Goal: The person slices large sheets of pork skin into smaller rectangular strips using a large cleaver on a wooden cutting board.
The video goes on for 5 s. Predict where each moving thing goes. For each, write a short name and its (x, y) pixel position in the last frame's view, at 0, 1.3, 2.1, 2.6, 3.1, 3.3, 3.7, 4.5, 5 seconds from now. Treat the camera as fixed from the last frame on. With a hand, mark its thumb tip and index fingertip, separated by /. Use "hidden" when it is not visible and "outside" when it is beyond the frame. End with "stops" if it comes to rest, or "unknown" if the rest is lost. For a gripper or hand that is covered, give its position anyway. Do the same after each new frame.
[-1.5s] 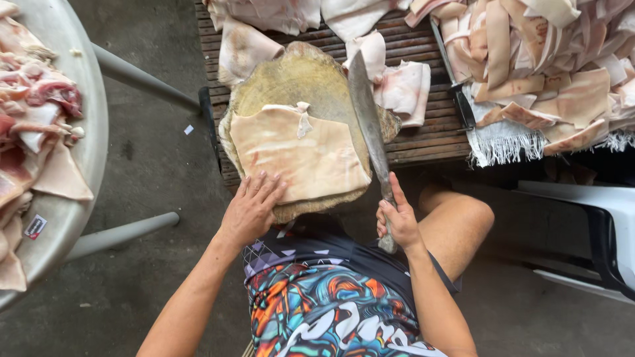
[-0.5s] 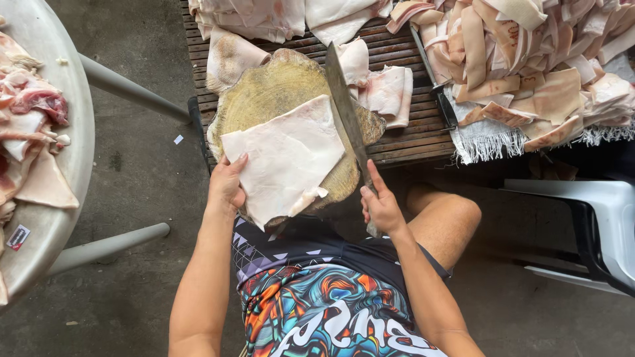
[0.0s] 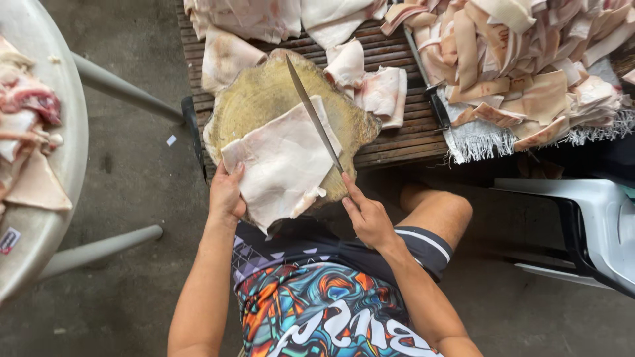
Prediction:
large cleaver knife: (323, 134) (318, 132) (317, 132) (318, 105) (305, 148) (309, 144) (283, 158) (290, 153) (297, 175)
large pork skin sheet: (281, 164) (288, 159) (286, 158) (285, 158) (284, 158) (281, 160) (279, 163) (282, 161) (252, 150)
right hand: (345, 203)/(346, 173) (348, 206)/(347, 176) (345, 213)/(345, 185) (359, 226)/(363, 193) (337, 213)/(336, 188) (340, 209)/(339, 182) (317, 221)/(311, 195) (325, 219)/(319, 193) (324, 227)/(321, 198)

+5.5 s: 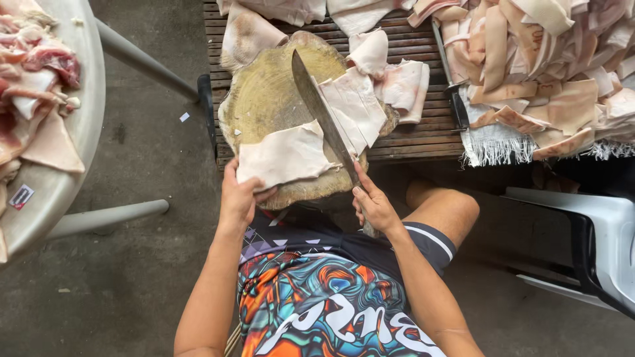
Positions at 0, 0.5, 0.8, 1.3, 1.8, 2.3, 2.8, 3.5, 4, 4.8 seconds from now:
large cleaver knife: (330, 132) (311, 137) (329, 107) (330, 126) (308, 134) (315, 143) (330, 117) (303, 116) (291, 148) (292, 149)
large pork skin sheet: (286, 156) (286, 161) (283, 157) (283, 165) (290, 156) (293, 156) (293, 150) (291, 154) (296, 149) (321, 128)
left hand: (262, 178)/(247, 154) (259, 169)/(255, 159) (253, 174)/(251, 166) (257, 166)/(248, 151) (261, 166)/(253, 155) (262, 163)/(254, 155) (263, 160)/(257, 154) (265, 157)/(264, 150) (266, 154)/(265, 152) (275, 159)/(270, 155)
right hand: (356, 192)/(356, 165) (332, 205)/(332, 179) (364, 224)/(370, 195) (355, 196)/(355, 170) (338, 209)/(336, 179) (341, 210)/(341, 184) (359, 232)/(367, 213) (350, 224)/(352, 195) (328, 205)/(324, 178) (335, 214)/(329, 187)

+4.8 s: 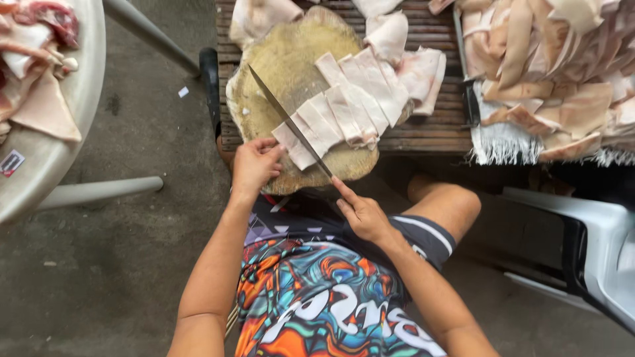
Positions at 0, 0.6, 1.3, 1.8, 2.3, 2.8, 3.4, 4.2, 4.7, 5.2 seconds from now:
large cleaver knife: (301, 137) (432, 78) (455, 101) (430, 114) (384, 125) (375, 116) (374, 113) (383, 119) (426, 78) outside
large pork skin sheet: (332, 117) (381, 101) (364, 125) (350, 138) (350, 136) (339, 126) (329, 122) (342, 124) (385, 60) outside
left hand: (283, 147)/(277, 142) (369, 106)/(379, 101) (378, 130)/(411, 96) (359, 148)/(355, 124) (330, 165)/(375, 101) (341, 130)/(359, 112) (348, 129)/(358, 111) (342, 119)/(349, 108) (406, 52)/(397, 49) outside
right hand: (341, 206)/(336, 178) (414, 170)/(435, 144) (423, 164)/(452, 138) (405, 177)/(415, 154) (380, 182)/(394, 158) (378, 184)/(383, 184) (377, 186)/(381, 185) (385, 181)/(388, 187) (430, 150)/(423, 148) (593, 83)/(588, 79)

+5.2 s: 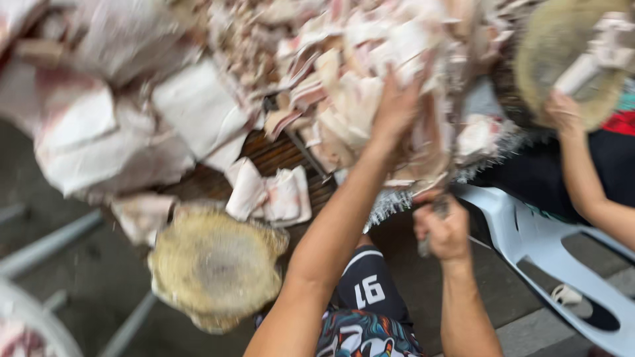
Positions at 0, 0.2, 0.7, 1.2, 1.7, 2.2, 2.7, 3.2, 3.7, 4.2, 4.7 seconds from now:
large cleaver knife: (453, 134) (466, 111) (321, 174) (288, 270) (303, 288) (301, 294) (267, 324) (260, 347) (265, 327) (246, 345) outside
large pork skin sheet: (382, 84) (368, 88) hidden hidden hidden hidden hidden hidden hidden hidden hidden
small pale pork skin piece: (245, 188) (245, 188) (256, 174) (213, 280) (206, 340) (254, 319) (260, 315) (260, 320) (258, 316) stops
left hand: (423, 73)/(423, 65) (407, 110)/(398, 92) (256, 196)/(250, 173) (201, 297)/(204, 286) outside/(194, 350) (231, 350)/(224, 339) (246, 343)/(236, 329) (244, 344)/(236, 331) (239, 344)/(229, 332) stops
right hand: (420, 215)/(418, 205) (425, 202)/(422, 190) (336, 272)/(329, 263) (321, 334)/(315, 328) (332, 324)/(322, 314) (329, 324)/(322, 315) outside/(315, 348) outside (313, 354)/(300, 340) outside outside

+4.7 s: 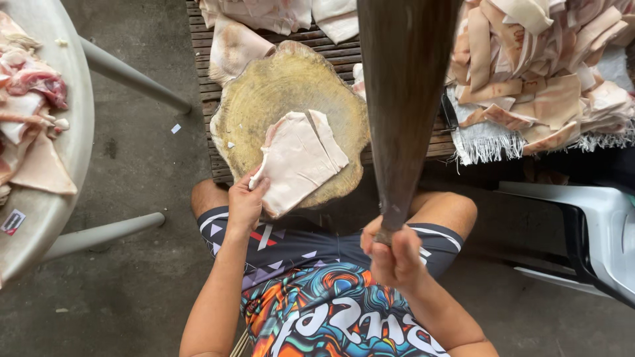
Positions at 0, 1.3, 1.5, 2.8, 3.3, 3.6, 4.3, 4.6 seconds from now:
large cleaver knife: (402, 109) (326, 150) (335, 152) (261, 169) (247, 164) (240, 153) (346, 157) (351, 170)
small pale pork skin piece: (299, 161) (285, 148) (280, 129) (273, 138) (270, 138) (271, 135) (260, 136) (263, 131)
left hand: (269, 177)/(267, 161) (264, 113)/(266, 122) (249, 106)/(253, 112) (221, 135)/(223, 139) (222, 141)/(224, 145) (214, 142)/(216, 146) (299, 162)/(291, 148) (310, 155)/(308, 154)
right hand: (372, 236)/(391, 223) (346, 217)/(346, 190) (352, 222)/(354, 193) (310, 227)/(301, 199) (293, 221)/(282, 193) (290, 209)/(280, 182) (375, 234)/(375, 203) (377, 239)/(378, 209)

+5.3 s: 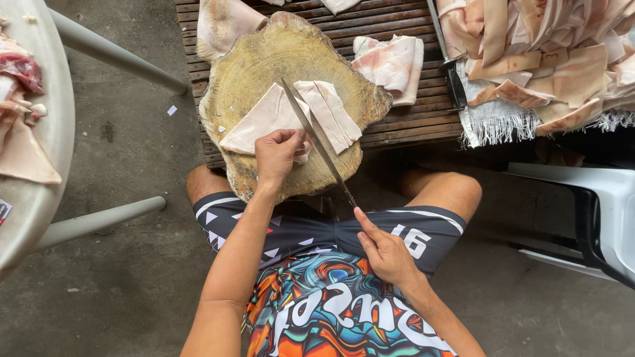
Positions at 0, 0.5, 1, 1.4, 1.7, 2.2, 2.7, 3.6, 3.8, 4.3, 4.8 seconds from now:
large cleaver knife: (325, 159) (320, 153) (308, 161) (314, 149) (274, 132) (213, 106) (333, 112) (314, 125) (317, 119) (313, 131) (288, 123)
small pale pork skin piece: (268, 121) (269, 122) (276, 129) (286, 120) (286, 120) (286, 120) (286, 120) (291, 145) (293, 154) (286, 152) (285, 144)
left hand: (301, 130)/(303, 133) (298, 132)/(301, 137) (274, 133)/(277, 135) (278, 146)/(272, 134) (235, 137)/(231, 121) (136, 117)/(131, 111) (267, 131)/(258, 125) (274, 151)/(275, 145) (275, 153)/(272, 145) (267, 153)/(262, 145) (268, 152)/(267, 150)
right hand: (361, 236)/(359, 206) (355, 233)/(353, 203) (348, 231)/(343, 200) (353, 232)/(349, 202) (320, 212)/(313, 178) (274, 180)/(261, 147) (351, 174)/(355, 144) (338, 199)/(338, 170) (347, 204)/(350, 173) (337, 192)/(337, 162) (322, 198)/(319, 171)

